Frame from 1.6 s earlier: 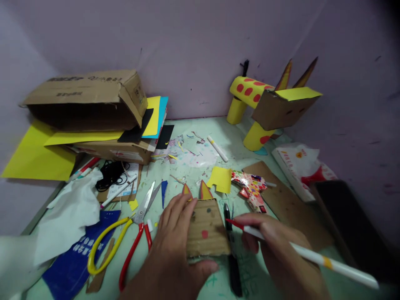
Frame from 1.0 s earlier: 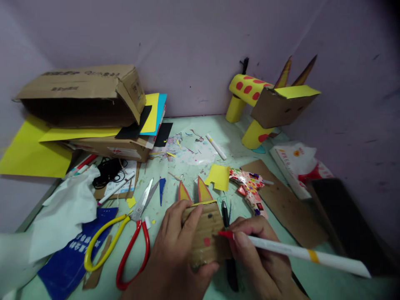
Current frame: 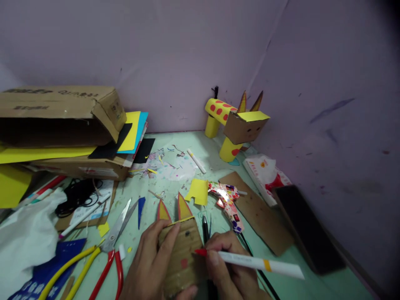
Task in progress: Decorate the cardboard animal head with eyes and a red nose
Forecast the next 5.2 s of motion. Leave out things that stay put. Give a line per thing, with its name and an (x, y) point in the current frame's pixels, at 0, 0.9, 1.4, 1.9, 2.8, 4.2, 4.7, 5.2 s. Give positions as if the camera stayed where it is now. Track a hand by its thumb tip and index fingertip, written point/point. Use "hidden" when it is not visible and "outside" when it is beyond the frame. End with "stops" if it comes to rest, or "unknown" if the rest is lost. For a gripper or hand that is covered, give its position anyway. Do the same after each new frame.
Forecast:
white marker with red tip: (249, 262) (251, 264) (249, 264) (247, 264) (245, 264) (248, 259) (247, 259) (263, 266)
left hand: (185, 270)/(178, 228) (180, 286)/(181, 228) (180, 286)/(181, 227) (181, 285)/(179, 228) (182, 285)/(180, 228) (181, 285)/(180, 228) (182, 283)/(180, 227) (184, 283)/(180, 227)
right hand: (212, 252)/(203, 260) (208, 259)/(207, 253) (207, 256)/(206, 250) (206, 254)/(201, 255) (205, 255)/(200, 257) (207, 251)/(205, 257) (206, 250)/(204, 255) (221, 249)/(215, 256)

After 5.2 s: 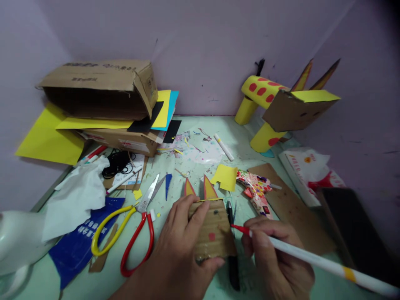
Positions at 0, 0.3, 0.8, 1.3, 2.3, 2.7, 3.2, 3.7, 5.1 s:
small cardboard animal head with pointed ears: (210, 229) (211, 233) (213, 232) (214, 231) (215, 230) (215, 230) (215, 230) (215, 230) (208, 218)
white marker with red tip: (312, 259) (316, 260) (296, 272) (285, 270) (282, 271) (281, 271) (279, 271) (278, 270) (307, 220)
left hand: (208, 252)/(210, 204) (199, 258)/(211, 203) (198, 263)/(210, 206) (198, 265)/(211, 207) (200, 264)/(212, 208) (200, 264)/(212, 208) (199, 262)/(212, 206) (199, 263)/(212, 207) (197, 240)/(201, 193)
right hand: (257, 232)/(247, 237) (255, 231)/(250, 237) (235, 243)/(233, 253) (228, 248)/(226, 254) (224, 246)/(221, 250) (226, 246)/(222, 251) (224, 246)/(220, 253) (224, 246)/(219, 255) (262, 199)/(256, 198)

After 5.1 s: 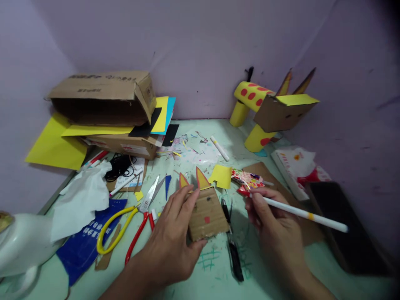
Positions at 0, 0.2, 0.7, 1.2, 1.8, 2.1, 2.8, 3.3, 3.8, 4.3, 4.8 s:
small cardboard animal head with pointed ears: (205, 213) (205, 211) (192, 202) (209, 222) (211, 224) stops
white marker with red tip: (292, 210) (277, 218) (307, 226) (287, 222) (281, 241) (283, 242) (278, 240) stops
left hand: (196, 235)/(198, 191) (195, 233)/(198, 190) (186, 222)/(184, 182) (195, 242)/(202, 200) (195, 244)/(204, 202) stops
right hand: (253, 194)/(249, 194) (245, 194)/(239, 189) (265, 200)/(257, 193) (241, 206)/(235, 215) (236, 224)/(231, 231) (235, 226)/(230, 231) (232, 227)/(227, 232) (233, 225)/(228, 229) (232, 224)/(227, 229) (232, 227)/(227, 231) (233, 223)/(229, 230)

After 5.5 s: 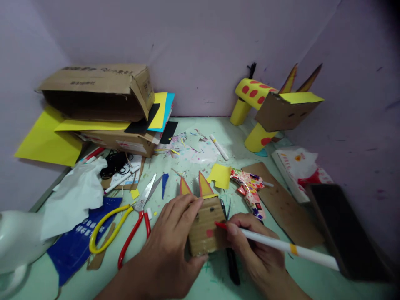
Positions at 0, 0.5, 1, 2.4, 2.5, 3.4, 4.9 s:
small cardboard animal head with pointed ears: (208, 226) (208, 226) (208, 226) (207, 226) (207, 226) (207, 225) (202, 212)
left hand: (194, 247)/(201, 201) (194, 247)/(201, 201) (194, 246)/(201, 201) (194, 246)/(202, 200) (194, 246)/(201, 200) (192, 245)/(201, 201) (182, 228)/(188, 190)
right hand: (229, 228)/(224, 232) (229, 228)/(223, 232) (230, 226)/(224, 231) (228, 227)/(223, 232) (228, 227)/(223, 233) (228, 225)/(226, 233) (238, 207)/(229, 198)

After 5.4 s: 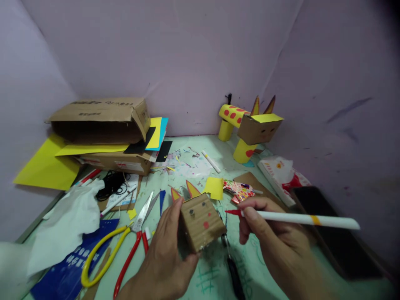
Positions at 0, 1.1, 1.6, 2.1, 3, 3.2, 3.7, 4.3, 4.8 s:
white marker with red tip: (294, 218) (250, 231) (249, 234) stops
right hand: (243, 209)/(234, 216) (214, 226)/(210, 232) (212, 228)/(208, 232) (212, 230)/(208, 233) (212, 228)/(208, 233) (212, 230)/(208, 234) (212, 229)/(207, 235) (211, 228)/(208, 237) (210, 229)/(207, 233)

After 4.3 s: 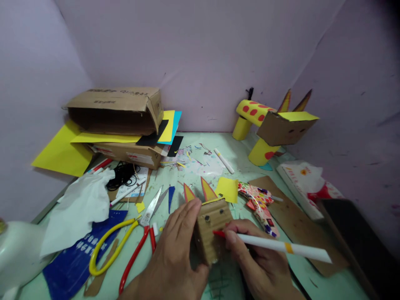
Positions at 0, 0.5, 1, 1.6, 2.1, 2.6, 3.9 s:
white marker with red tip: (273, 244) (272, 246) (272, 246) (273, 246) (302, 218) (282, 227) (273, 244)
left hand: (192, 254)/(199, 205) (192, 252)/(198, 204) (191, 254)/(198, 205) (192, 254)/(198, 205) (192, 245)/(195, 201) (193, 242)/(195, 199) (190, 259)/(200, 204)
right hand: (227, 233)/(223, 243) (226, 234)/(222, 238) (227, 235)/(222, 241) (228, 235)/(223, 239) (268, 202)/(258, 211) (247, 215)/(241, 230) (229, 235)/(225, 241)

